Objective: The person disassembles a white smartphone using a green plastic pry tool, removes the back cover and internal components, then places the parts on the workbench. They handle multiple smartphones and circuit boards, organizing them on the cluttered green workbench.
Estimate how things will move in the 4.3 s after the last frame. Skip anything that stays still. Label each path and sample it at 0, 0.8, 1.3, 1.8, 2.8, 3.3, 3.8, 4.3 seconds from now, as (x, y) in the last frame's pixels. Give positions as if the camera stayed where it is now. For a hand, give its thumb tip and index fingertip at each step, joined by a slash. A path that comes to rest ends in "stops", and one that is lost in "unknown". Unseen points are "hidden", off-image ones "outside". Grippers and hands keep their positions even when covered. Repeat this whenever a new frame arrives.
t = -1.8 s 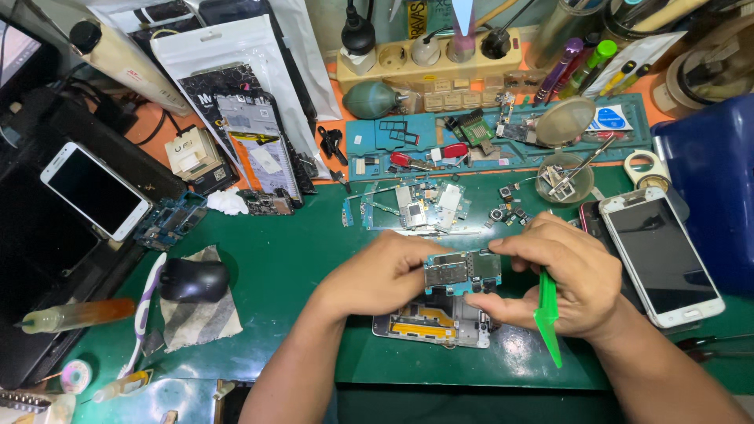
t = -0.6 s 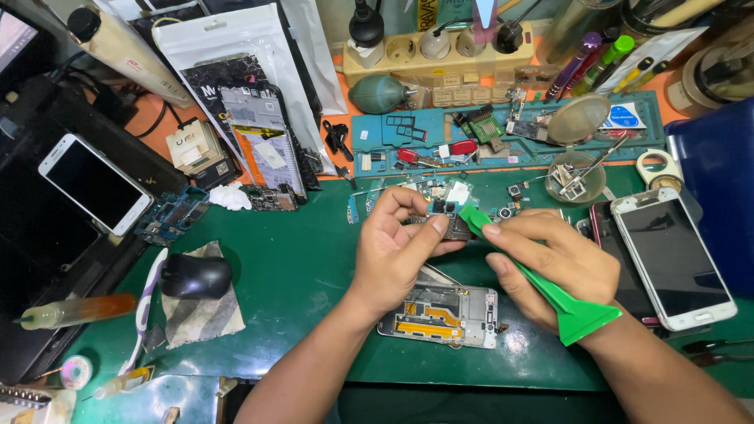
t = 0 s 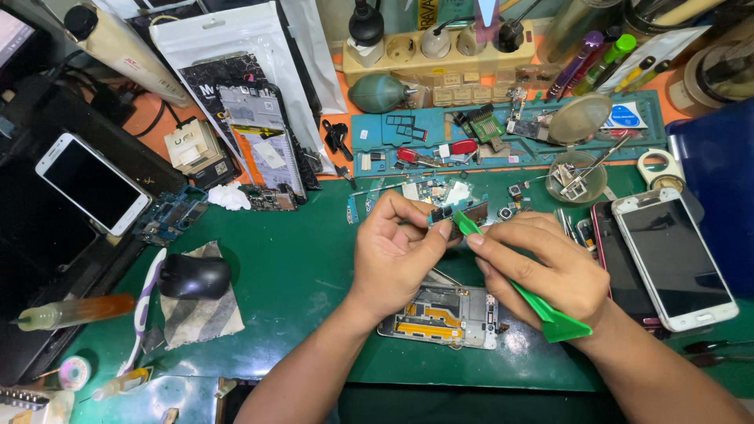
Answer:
green plastic pry tool: (522, 286) (544, 282) (531, 281) (528, 287) (555, 267) (604, 272) (520, 284) (562, 265)
blue phone motherboard: (458, 220) (464, 226) (463, 225) (461, 225) (462, 234) (473, 228) (464, 226) (461, 212)
small camera module: (443, 213) (450, 215) (447, 214) (447, 214) (454, 220) (458, 212) (459, 238) (519, 219)
left hand: (446, 227)/(420, 225) (445, 232)/(423, 226) (443, 231)/(422, 228) (443, 230)/(422, 229) (449, 237)/(425, 233) (450, 225)/(431, 222) (445, 216)/(425, 214) (440, 212)/(422, 212)
right hand: (483, 260)/(472, 241) (498, 260)/(488, 239) (492, 262)/(483, 241) (489, 265)/(480, 246) (511, 252)/(496, 234) (564, 245)/(530, 223) (476, 250)/(482, 221) (513, 227)/(532, 222)

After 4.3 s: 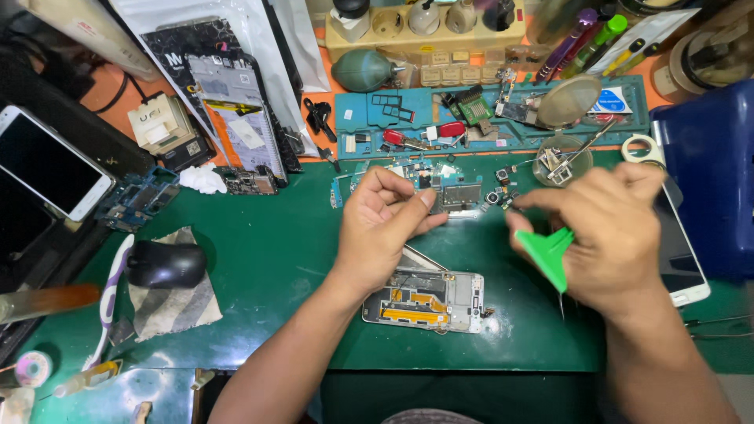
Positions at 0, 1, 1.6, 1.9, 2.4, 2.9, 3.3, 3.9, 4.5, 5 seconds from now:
green plastic pry tool: (551, 250) (524, 259) (579, 226) (582, 226) (583, 229) (563, 237) (530, 248) (467, 297) (539, 280) (468, 259)
blue phone motherboard: (450, 196) (470, 205) (489, 209) (486, 210) (487, 211) (473, 206) (427, 188) (414, 205) stops
white phone body with orange flex cables: (423, 299) (423, 299) (423, 299) (423, 299) (423, 299) (423, 299) (423, 299) (428, 296) (428, 292) (362, 190)
left hand: (428, 195)/(409, 196) (432, 202)/(427, 196) (441, 218)/(430, 207) (440, 217)/(429, 206) (440, 219)/(429, 207) (429, 212)/(419, 197) (394, 187)/(396, 169) (403, 189)/(396, 187) (420, 286)/(458, 265) (304, 176)/(391, 136)
right hand: (503, 211)/(522, 206) (486, 218)/(501, 181) (518, 215)/(499, 242) (518, 214)/(496, 239) (517, 216)/(495, 239) (511, 216)/(491, 237) (489, 222)/(490, 229) (469, 332)/(454, 263) (489, 331)/(475, 226) (475, 272)/(488, 265)

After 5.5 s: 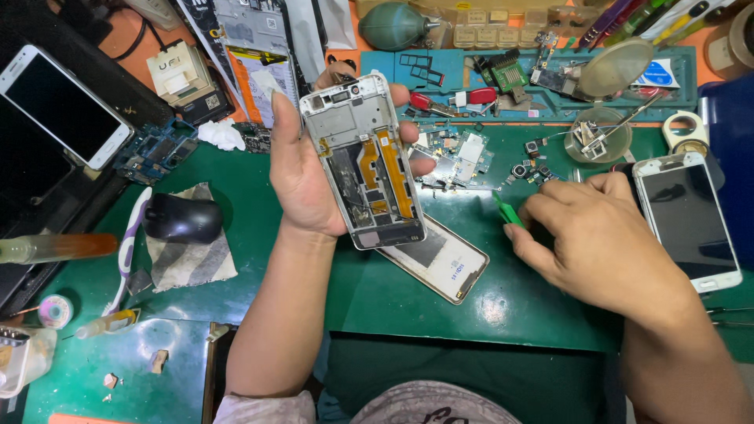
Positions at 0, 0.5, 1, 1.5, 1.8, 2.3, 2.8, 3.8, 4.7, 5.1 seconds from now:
green plastic pry tool: (510, 214) (498, 223) (500, 225) (536, 256) stops
white phone body with orange flex cables: (363, 161) (377, 175) (392, 176) (415, 189) (412, 190) (405, 187) (403, 185) (366, 179) (359, 190) (371, 192)
gold phone back cover: (431, 256) (431, 256) (431, 256) (431, 256) (431, 256) (431, 256) (431, 256) (408, 266) (494, 188) (490, 174)
left hand: (277, 101)/(347, 76) (338, 107)/(355, 100) (372, 124)/(378, 105) (413, 143)/(414, 117) (412, 144)/(413, 117) (406, 142)/(407, 115) (408, 140)/(409, 113) (355, 118)/(379, 97) (269, 117)/(385, 97) (326, 116)/(407, 107)
right hand: (510, 232)/(536, 232) (497, 250)/(499, 244) (504, 225)/(515, 221) (626, 153)/(621, 151) (548, 195)/(559, 195) (607, 159)/(595, 135) (586, 146)/(580, 139) (424, 284)/(448, 246) (536, 192)/(536, 190) (552, 204)/(514, 123)

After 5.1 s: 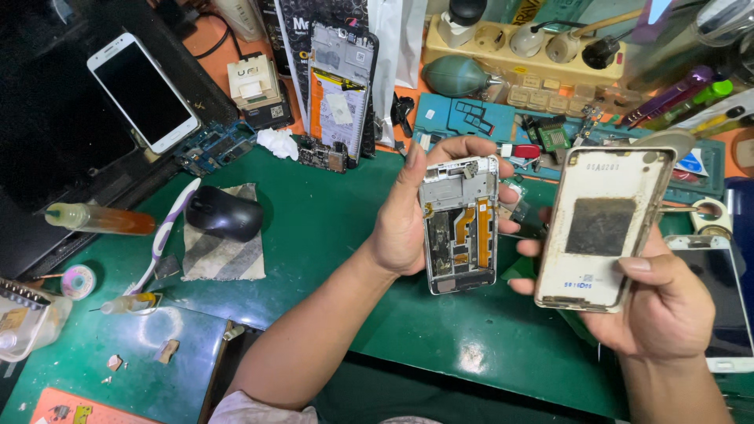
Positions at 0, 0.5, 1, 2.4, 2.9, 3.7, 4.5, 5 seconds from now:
green plastic pry tool: (533, 283) hidden hidden hidden (563, 301) (615, 359) (530, 313) (530, 313)
white phone body with orange flex cables: (459, 224) (486, 223) (494, 227) (516, 208) (434, 242) (397, 257) hidden hidden
gold phone back cover: (601, 228) (523, 223) (514, 224) hidden hidden hidden (355, 253) (356, 253)
left hand: (418, 149)/(490, 154) (454, 174)/(505, 140) (472, 236)/(513, 148) (470, 175)/(474, 149) (436, 225)/(429, 188) (429, 280)/(369, 232) (351, 290)/(346, 267) (345, 284)/(332, 250)
right hand: (623, 264)/(586, 185) (524, 279)/(540, 219) (504, 283)/(518, 230) (540, 256)/(544, 248) (593, 328)/(611, 312) (634, 381)/(638, 378) (694, 332)/outside (695, 326)/outside

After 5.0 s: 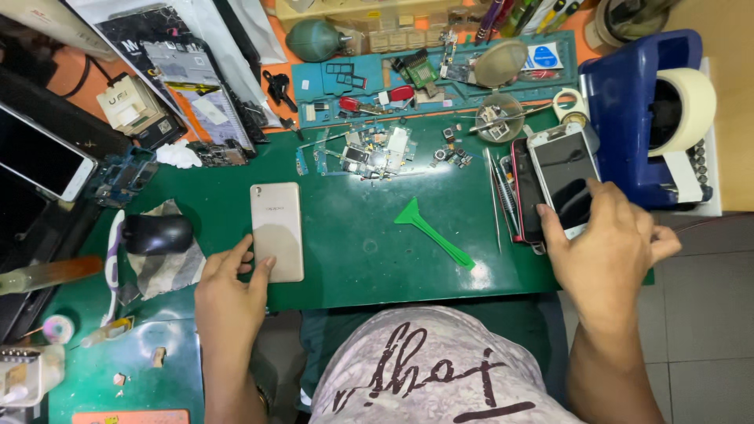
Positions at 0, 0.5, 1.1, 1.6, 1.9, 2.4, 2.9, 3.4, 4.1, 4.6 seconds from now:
white Samsung smartphone: (565, 179) (540, 201) (352, 236) (340, 244) (326, 239) (335, 235) stops
red-edged smartphone: (527, 194) (527, 194) (527, 194) (527, 194) (527, 194) (540, 189) (583, 192) (396, 246) (270, 240) (273, 226)
cracked dark smartphone: hidden hidden (551, 248) (551, 248) (551, 248) (551, 248) (551, 248) (551, 248) (551, 248) (551, 183)
left hand: (268, 261)/(248, 237) (319, 258)/(306, 228) (343, 273)/(325, 237) (317, 258)/(311, 241) (307, 249)/(298, 228) (321, 247)/(309, 232) (339, 251)/(333, 240) (375, 289)/(386, 240) (299, 271)/(270, 248) (302, 249)/(268, 231)
right hand: (544, 209)/(589, 189) (553, 237)/(559, 197) (367, 266)/(353, 241) (345, 284)/(354, 230) (354, 294)/(349, 249) (507, 227)/(553, 188) (606, 223)/(588, 202) (430, 261)/(402, 244) (403, 285)/(374, 292) (524, 219)/(557, 185)

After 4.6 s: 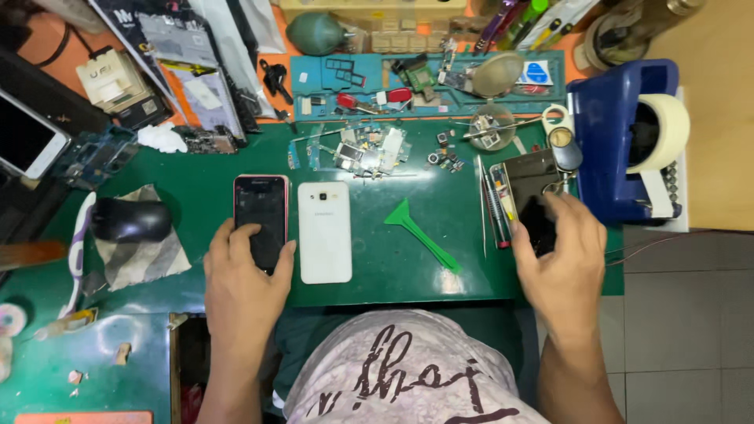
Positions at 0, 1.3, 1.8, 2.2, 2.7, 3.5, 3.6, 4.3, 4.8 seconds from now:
cracked dark smartphone: (536, 198) (537, 206) (564, 228) (406, 270) (370, 270) (327, 229) (326, 230) (326, 234) (320, 244)
gray phone frame: hidden hidden (516, 212) (516, 212) (516, 212) (516, 212) (516, 212) (527, 213) (438, 255)
white battery with yellow edges: hidden hidden hidden (528, 217) (528, 217) (528, 217) (528, 217) (531, 220) (470, 236)
left hand: (289, 249)/(255, 229) (380, 261)/(371, 236) (425, 282)/(425, 252) (401, 279)/(425, 244) (373, 289)/(389, 244) (355, 246)/(314, 225) (357, 247)/(313, 226) (367, 250)/(335, 226) (446, 292)/(422, 220)
right hand: (509, 231)/(542, 200) (516, 240)/(560, 212) (593, 262)/(540, 214) (445, 267)/(414, 269) (389, 347)/(376, 292) (464, 254)/(464, 245) (495, 244)/(499, 234) (517, 243)/(544, 219) (447, 297)/(447, 263)

